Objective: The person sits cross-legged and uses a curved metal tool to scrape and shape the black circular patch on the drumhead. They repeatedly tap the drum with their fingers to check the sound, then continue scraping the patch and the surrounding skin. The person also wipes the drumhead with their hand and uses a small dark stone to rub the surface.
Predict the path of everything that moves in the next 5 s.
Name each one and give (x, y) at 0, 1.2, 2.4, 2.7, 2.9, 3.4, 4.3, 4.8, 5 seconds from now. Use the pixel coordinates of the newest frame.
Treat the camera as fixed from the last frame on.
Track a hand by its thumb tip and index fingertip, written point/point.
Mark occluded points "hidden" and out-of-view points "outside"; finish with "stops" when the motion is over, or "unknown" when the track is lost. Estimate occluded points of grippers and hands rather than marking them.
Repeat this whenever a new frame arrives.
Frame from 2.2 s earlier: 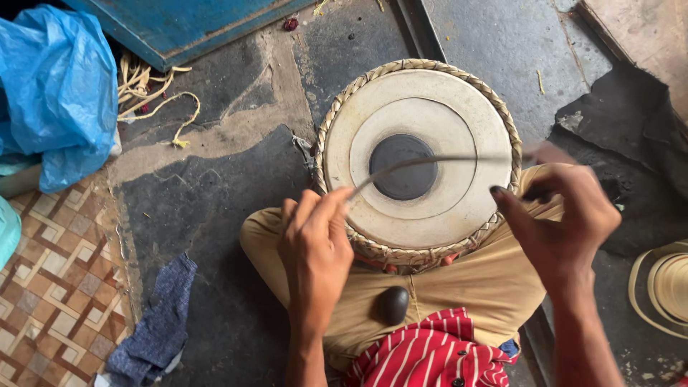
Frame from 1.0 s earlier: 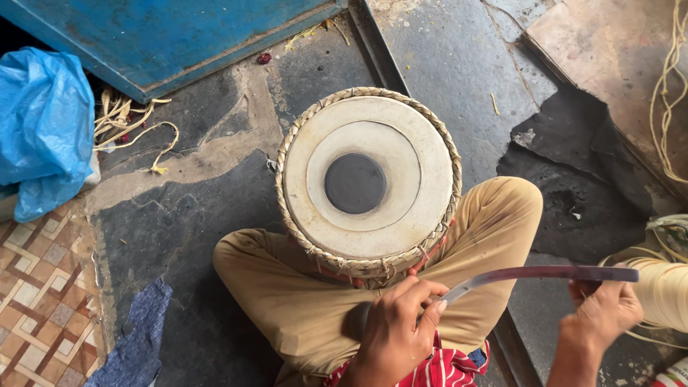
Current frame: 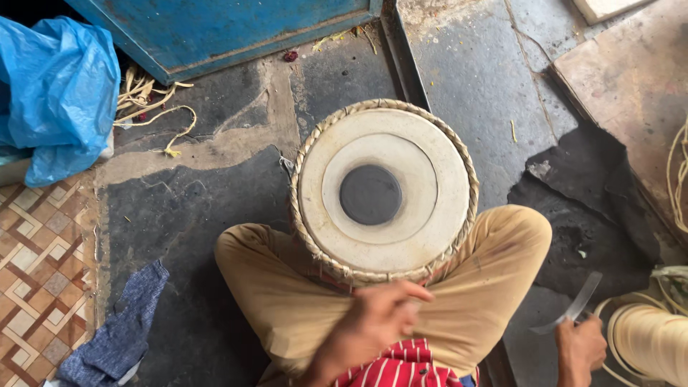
tabla drum with black patch: (384, 196) (391, 193) (391, 190) (391, 189) stops
curved thin metal scraper blade: (573, 310) (487, 304) stops
left hand: (415, 300)/(431, 292) (320, 108)/(324, 120) stops
right hand: (554, 311)/(584, 315) (375, 220)/(372, 179) (370, 225)/(371, 183) (364, 217)/(356, 182) (363, 236)/(358, 194) (372, 210)/(356, 177) (377, 214)/(359, 179) (377, 238)/(349, 207) (368, 227)/(341, 193)

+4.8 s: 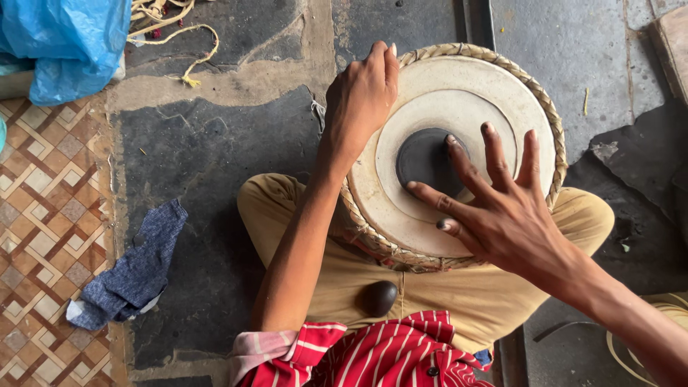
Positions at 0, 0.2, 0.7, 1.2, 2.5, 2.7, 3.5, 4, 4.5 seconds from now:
tabla drum with black patch: (450, 156) (451, 154) (452, 153) (453, 154) (455, 153) (455, 153) (458, 167) (449, 157) (444, 154)
left hand: (392, 49)/(387, 62) (393, 48)/(386, 63) (393, 47)/(386, 60) (393, 49)/(386, 64) (394, 50)/(387, 64) (393, 49)/(386, 63) (480, 132)/(463, 65) outside (575, 264)/(618, 201)
right hand: (441, 225)/(416, 187) (431, 211)/(409, 169) (451, 224)/(429, 181) (435, 195)/(424, 147) (424, 228)/(411, 176) (429, 197)/(424, 145) (597, 109)/(598, 102) (546, 167)/(541, 163) (543, 131)/(537, 131)

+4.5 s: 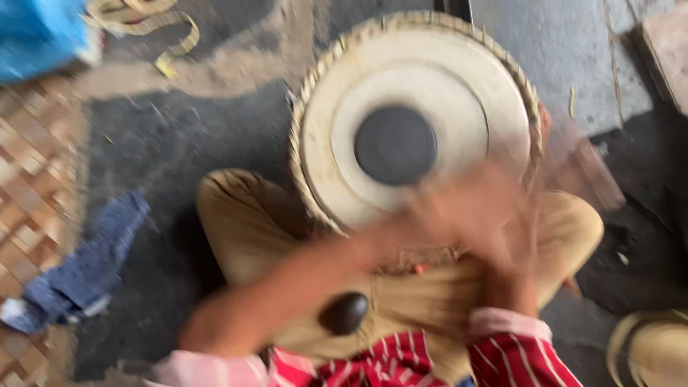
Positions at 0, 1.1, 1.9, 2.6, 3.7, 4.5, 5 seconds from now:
tabla drum with black patch: (416, 137) (415, 135) (443, 105) (441, 112) (440, 112) (420, 101) (422, 108)
left hand: (549, 231)/(595, 148) (351, 185)/(305, 131) (406, 134)/(359, 85) (399, 143)/(352, 103) (378, 147)/(336, 104) (361, 155)/(328, 128) (362, 167)/(323, 139)
right hand: (519, 107)/(512, 109) (449, 82)/(463, 25) (442, 39)/(445, 9) (468, 27)/outside (434, 23)/outside (421, 98)/(406, 55) (416, 123)/(400, 90)

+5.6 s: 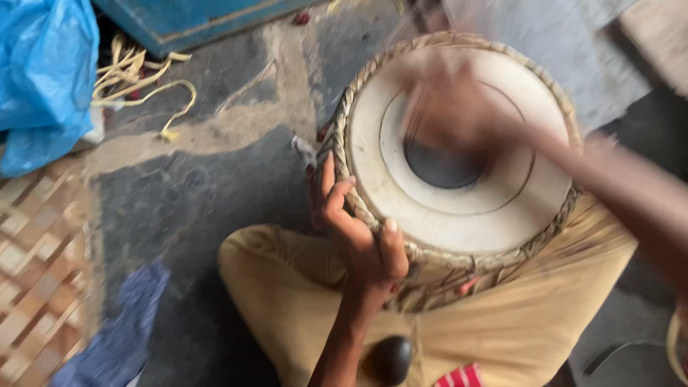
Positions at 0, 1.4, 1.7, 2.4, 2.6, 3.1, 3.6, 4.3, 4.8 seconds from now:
tabla drum with black patch: (454, 161) (436, 173) (429, 183) (440, 175) (441, 175) (442, 182) (441, 181) (448, 180) (450, 179)
left hand: (404, 217)/(361, 179) (344, 227)/(299, 199) (322, 189)/(305, 140) (501, 187)/(504, 100) (564, 324)/(577, 272) (460, 125)/(448, 36) (582, 352)/(622, 285) (544, 271)/(502, 215) (585, 346)/(635, 275)
right hand: (430, 118)/(420, 88) (397, 98)/(378, 57) unknown

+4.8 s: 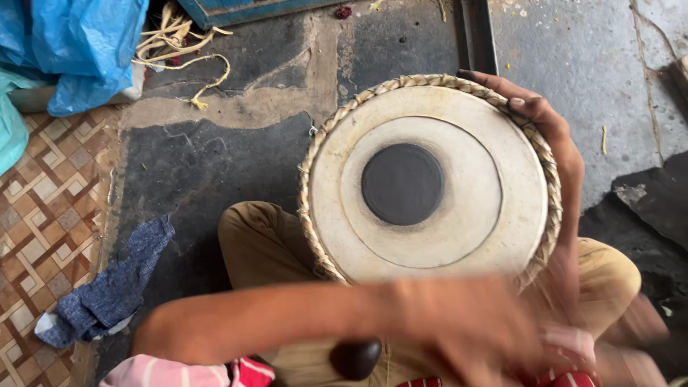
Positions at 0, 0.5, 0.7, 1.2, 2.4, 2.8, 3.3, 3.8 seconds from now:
tabla drum with black patch: (430, 193) (427, 204) stops
left hand: (528, 384)/(595, 326) (477, 229)/(488, 121) (474, 375)/(491, 252) outside/(447, 293) (441, 322)/(452, 227) (420, 318)/(445, 225) (420, 250)/(433, 171) outside/(473, 315)
right hand: (520, 106)/(474, 84) (518, 112)/(472, 84) (541, 128)/(509, 104) (415, 360)/(415, 338) (338, 378)/(347, 361) (343, 371)/(348, 356) (344, 374)/(353, 355) (359, 366)/(364, 351)

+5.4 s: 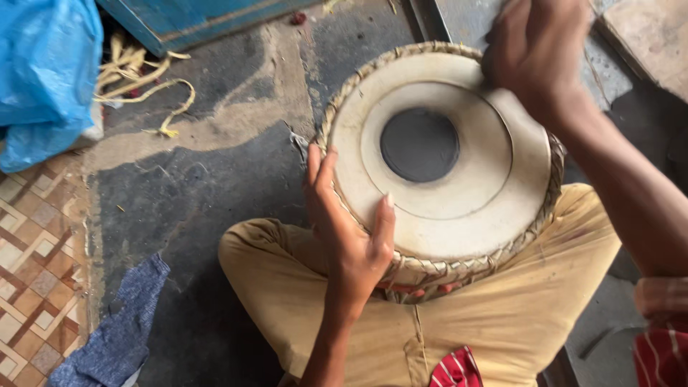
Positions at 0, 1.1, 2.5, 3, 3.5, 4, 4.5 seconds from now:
tabla drum with black patch: (439, 167) (440, 163) (442, 163) (449, 152) (459, 147) (467, 158) (467, 158)
small smooth dark stone: (497, 59) (490, 61) (496, 51) (485, 140) (615, 197) (626, 207) (484, 171)
left hand: (389, 194)/(333, 148) (352, 167)/(296, 130) (359, 171)/(337, 104) (348, 140)/(354, 73) (385, 137)/(368, 63) (606, 322)/(643, 277) (510, 170)/(488, 125)
right hand: (506, 43)/(510, 29) (505, 56)/(510, 32) (507, 28)/(508, 14) (512, 115)/(503, 99) outside/(663, 157) outside (630, 104)/(618, 61)

